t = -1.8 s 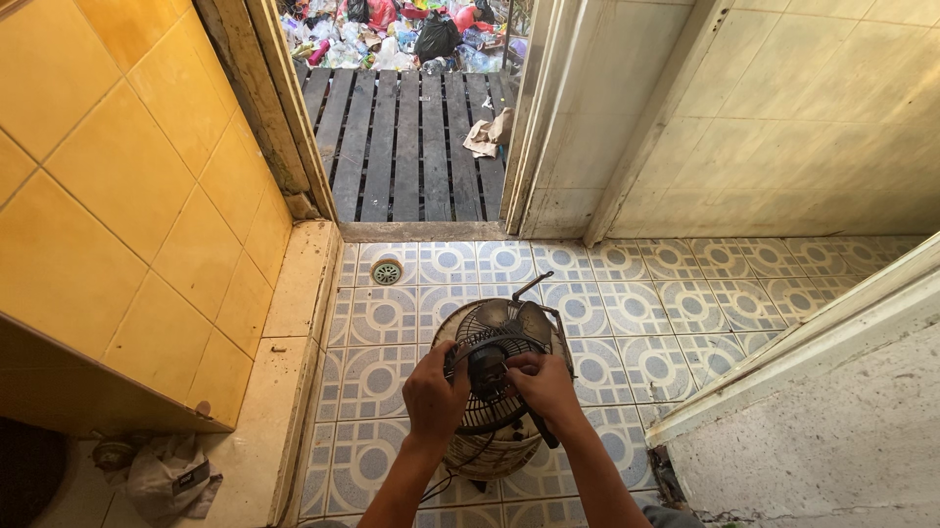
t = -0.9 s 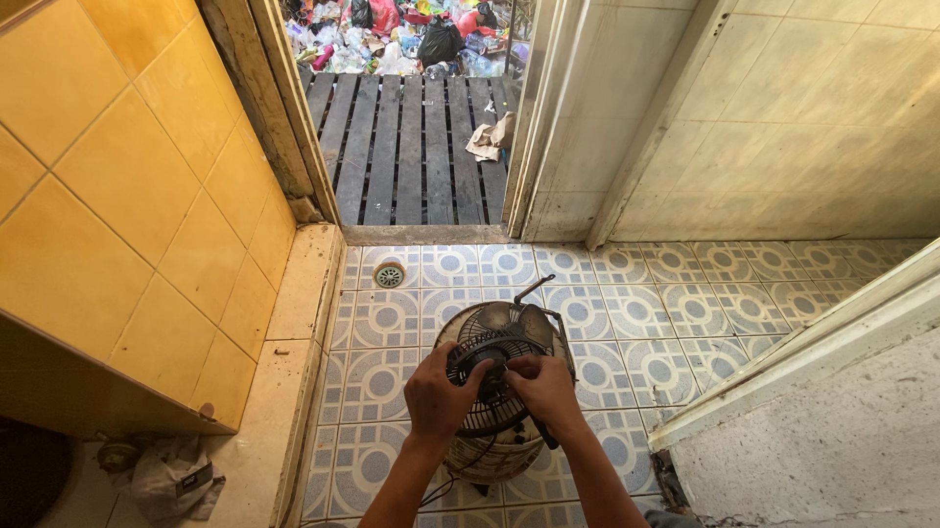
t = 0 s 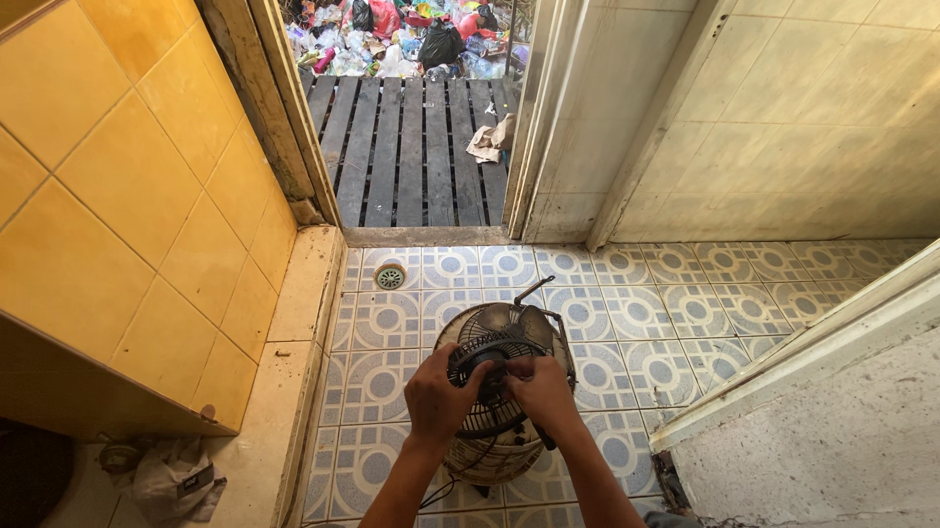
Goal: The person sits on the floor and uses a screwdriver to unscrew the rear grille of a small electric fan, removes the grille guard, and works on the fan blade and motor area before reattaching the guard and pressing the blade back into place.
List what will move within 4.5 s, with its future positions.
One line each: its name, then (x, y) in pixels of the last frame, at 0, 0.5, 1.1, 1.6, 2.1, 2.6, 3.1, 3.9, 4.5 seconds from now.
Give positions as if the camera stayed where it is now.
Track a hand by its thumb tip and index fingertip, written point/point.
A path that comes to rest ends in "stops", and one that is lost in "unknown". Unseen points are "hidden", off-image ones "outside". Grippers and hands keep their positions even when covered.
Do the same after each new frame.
black fan grille with motor: (492, 384) (490, 383) (489, 383) (482, 379) (472, 382) (468, 391) (467, 396) stops
black-handled screwdriver: (543, 433) (538, 431) hidden hidden (537, 406) (533, 399) (511, 386) (468, 374) (503, 365)
left hand: (486, 363)/(455, 347) (486, 362)/(455, 347) (487, 361)/(458, 345) (475, 352)/(444, 339) (460, 356)/(436, 360) (445, 348)/(423, 341) (434, 351)/(427, 344) (461, 371)/(457, 363) (462, 364)/(430, 339)
right hand: (507, 376)/(501, 365) (505, 371)/(504, 365) (510, 370)/(510, 360) (514, 371)/(510, 362) (528, 354)/(522, 345) (535, 351)/(531, 341) (517, 339)/(513, 330) (471, 325)/(460, 318) (503, 353)/(500, 337)

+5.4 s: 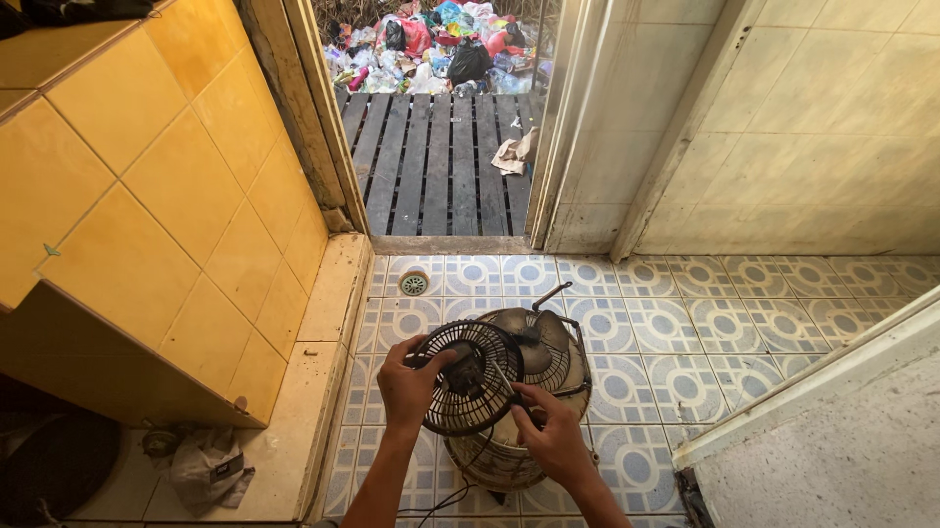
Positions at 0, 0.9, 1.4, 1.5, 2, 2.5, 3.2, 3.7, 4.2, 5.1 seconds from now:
black fan grille with motor: (466, 377) (461, 381) (464, 383) (464, 384) (463, 382) (463, 383) (465, 382) (464, 381) (465, 383) (499, 365)
black-handled screwdriver: (519, 399) (499, 386) (499, 387) (499, 386) (493, 378) (493, 375) (496, 374) (498, 374) (501, 376) (533, 358)
left hand: (453, 353)/(426, 339) (448, 358)/(425, 347) (448, 359)/(425, 348) (447, 359)/(424, 348) (448, 358)/(423, 348) (448, 359)/(421, 349) (449, 358)/(423, 349) (450, 356)/(424, 348) (450, 358)/(425, 349) (475, 345)/(449, 341)
right hand: (514, 409)/(511, 385) (496, 390)/(495, 377) (495, 390)/(495, 376) (494, 387)/(495, 371) (491, 385)/(494, 370) (496, 379)/(499, 369) (495, 386)/(506, 366) (496, 379)/(506, 368) (496, 379)/(506, 367) (535, 370)/(543, 355)

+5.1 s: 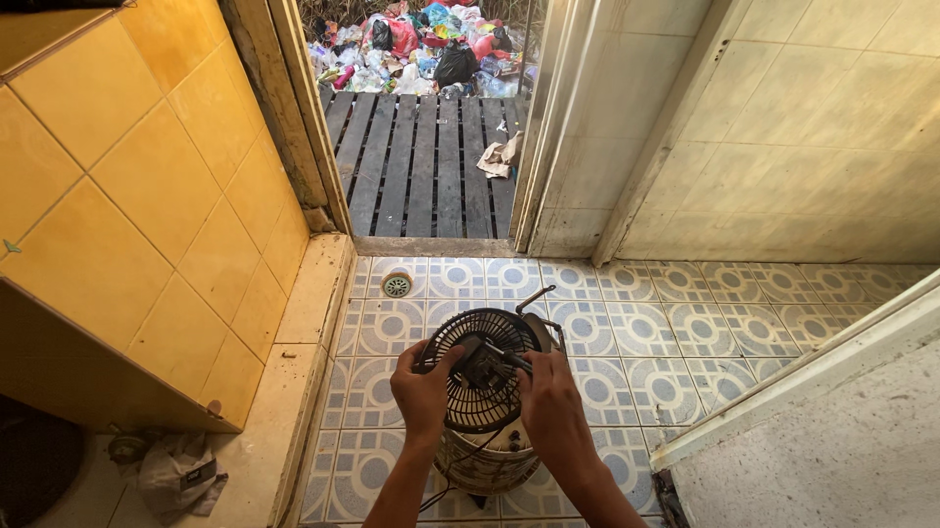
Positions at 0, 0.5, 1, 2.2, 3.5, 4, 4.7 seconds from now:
black fan grille with motor: (482, 368) (477, 366) (476, 367) (479, 388) (480, 376) (476, 404) (480, 421)
black-handled screwdriver: (515, 361) (509, 361) (509, 363) (515, 388) (512, 365) (512, 383) (511, 414)
left hand: (457, 348)/(432, 344) (453, 347)/(428, 342) (451, 348)/(428, 343) (450, 370)/(429, 366) (450, 354)/(432, 342) (443, 387)/(422, 381) (446, 409)/(423, 405)
right hand: (517, 373)/(525, 358) (513, 370)/(520, 352) (511, 374)/(518, 358) (516, 397)/(523, 383) (516, 385)/(515, 368) (529, 394)/(532, 378) (525, 449)/(524, 420)

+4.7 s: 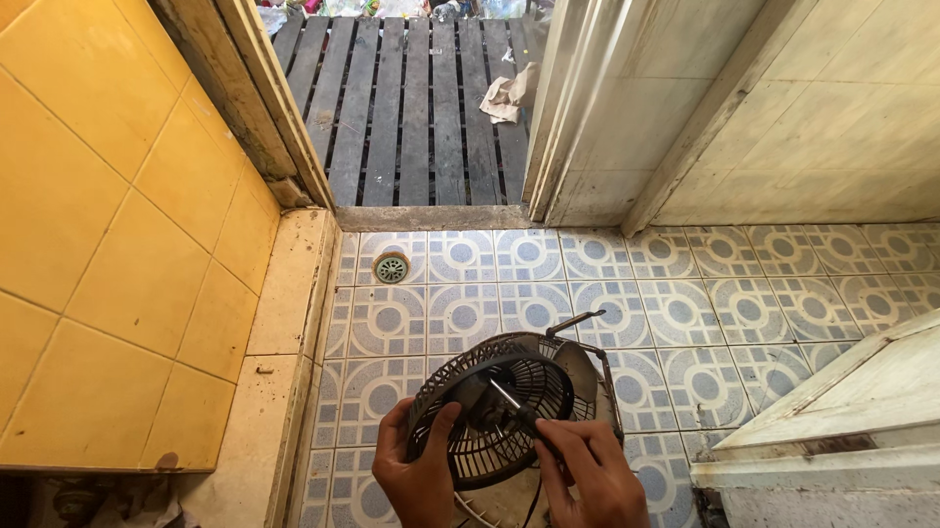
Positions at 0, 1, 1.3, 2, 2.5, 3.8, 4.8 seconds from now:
black fan grille with motor: (489, 417) (479, 402) (493, 388) (503, 379) (477, 362) (448, 403) (454, 371)
black-handled screwdriver: (524, 414) (512, 367) (515, 346) (513, 330) (500, 325) (519, 376) (544, 333)
left hand: (450, 405)/(424, 398) (441, 372)/(416, 365) (453, 340)/(427, 326) (461, 327)/(439, 312) (414, 316)/(416, 303) (394, 346)/(406, 349) (381, 306)/(413, 313)
right hand: (542, 453)/(540, 420) (527, 388)/(531, 371) (537, 371)/(519, 341) (516, 339)/(533, 336) (502, 324)/(510, 326) (512, 383)/(520, 395) (523, 339)/(514, 350)

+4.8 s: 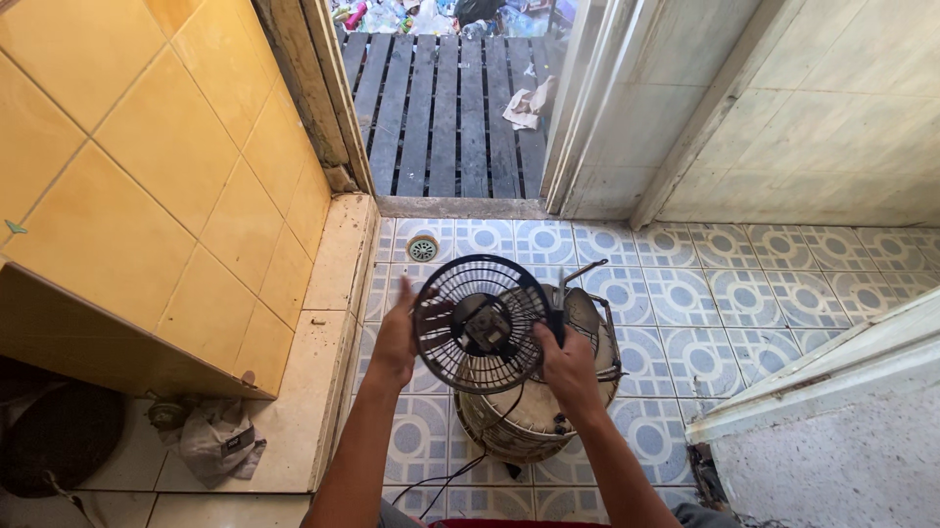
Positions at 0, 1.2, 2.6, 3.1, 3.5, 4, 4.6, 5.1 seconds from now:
black fan grille with motor: (483, 324) (532, 326) (524, 367) (528, 375) stops
black-handled screwdriver: (558, 317) (598, 330) (572, 371) (590, 389) (614, 376) (579, 358) (590, 339) (588, 338)
left hand: (413, 286)/(440, 296) (450, 336)/(452, 325) (439, 335)/(443, 326) (529, 335)/(532, 329) (573, 335)/(578, 327) (540, 321)/(540, 314) (570, 298)/(574, 291) (560, 283)/(573, 279)
right hand: (539, 322)/(531, 332) (578, 337)/(566, 347) (563, 376)/(568, 370) (592, 400)/(588, 389) (615, 387)/(609, 369) (577, 367)/(575, 351) (593, 355)/(587, 340) (591, 355)/(588, 336)

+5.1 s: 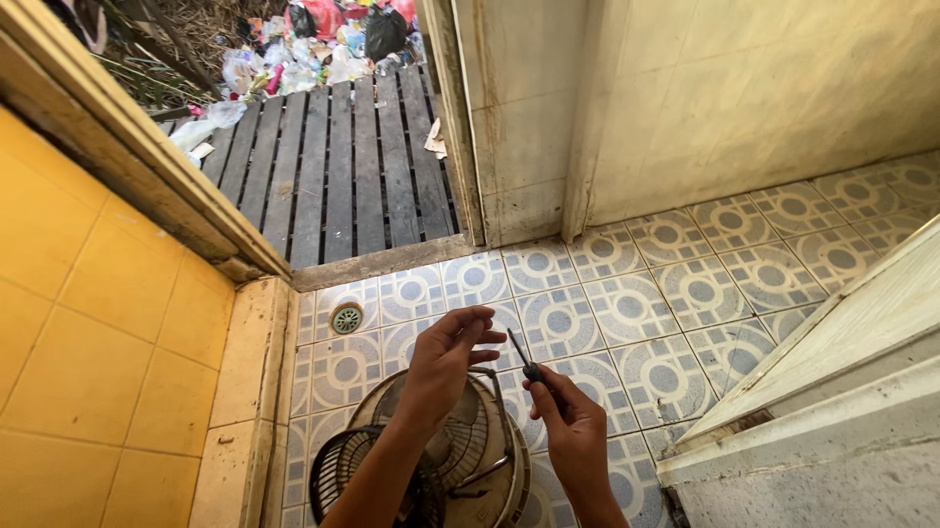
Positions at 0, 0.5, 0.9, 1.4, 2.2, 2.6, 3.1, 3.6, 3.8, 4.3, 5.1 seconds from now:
black fan grille with motor: (370, 481) (370, 481) (370, 481) (370, 481) (370, 481) (370, 481) (414, 438) (404, 440) (356, 431) (334, 438) (328, 440)
black-handled screwdriver: (530, 370) (494, 386) (483, 392) (494, 397) (490, 402) (491, 402) (493, 406) (502, 419) (477, 425) (441, 459) (419, 453)
left hand: (478, 322)/(494, 313) (427, 339)/(449, 339) (424, 351)/(445, 350) (447, 354)/(459, 353) (450, 358)/(469, 359) (446, 359)/(466, 357) (422, 380)/(410, 370) (399, 384)/(412, 395) (359, 384)/(368, 384) (346, 397)/(352, 397) (345, 402)/(350, 397)
right hand: (535, 389)/(531, 367) (499, 402)/(495, 380) (488, 408)/(485, 386) (495, 411)/(494, 391) (501, 409)/(485, 399) (502, 412)/(485, 398) (506, 416)/(491, 403) (515, 429)/(500, 415) (488, 436)/(476, 419) (448, 466)/(440, 455) (425, 460)/(421, 455)

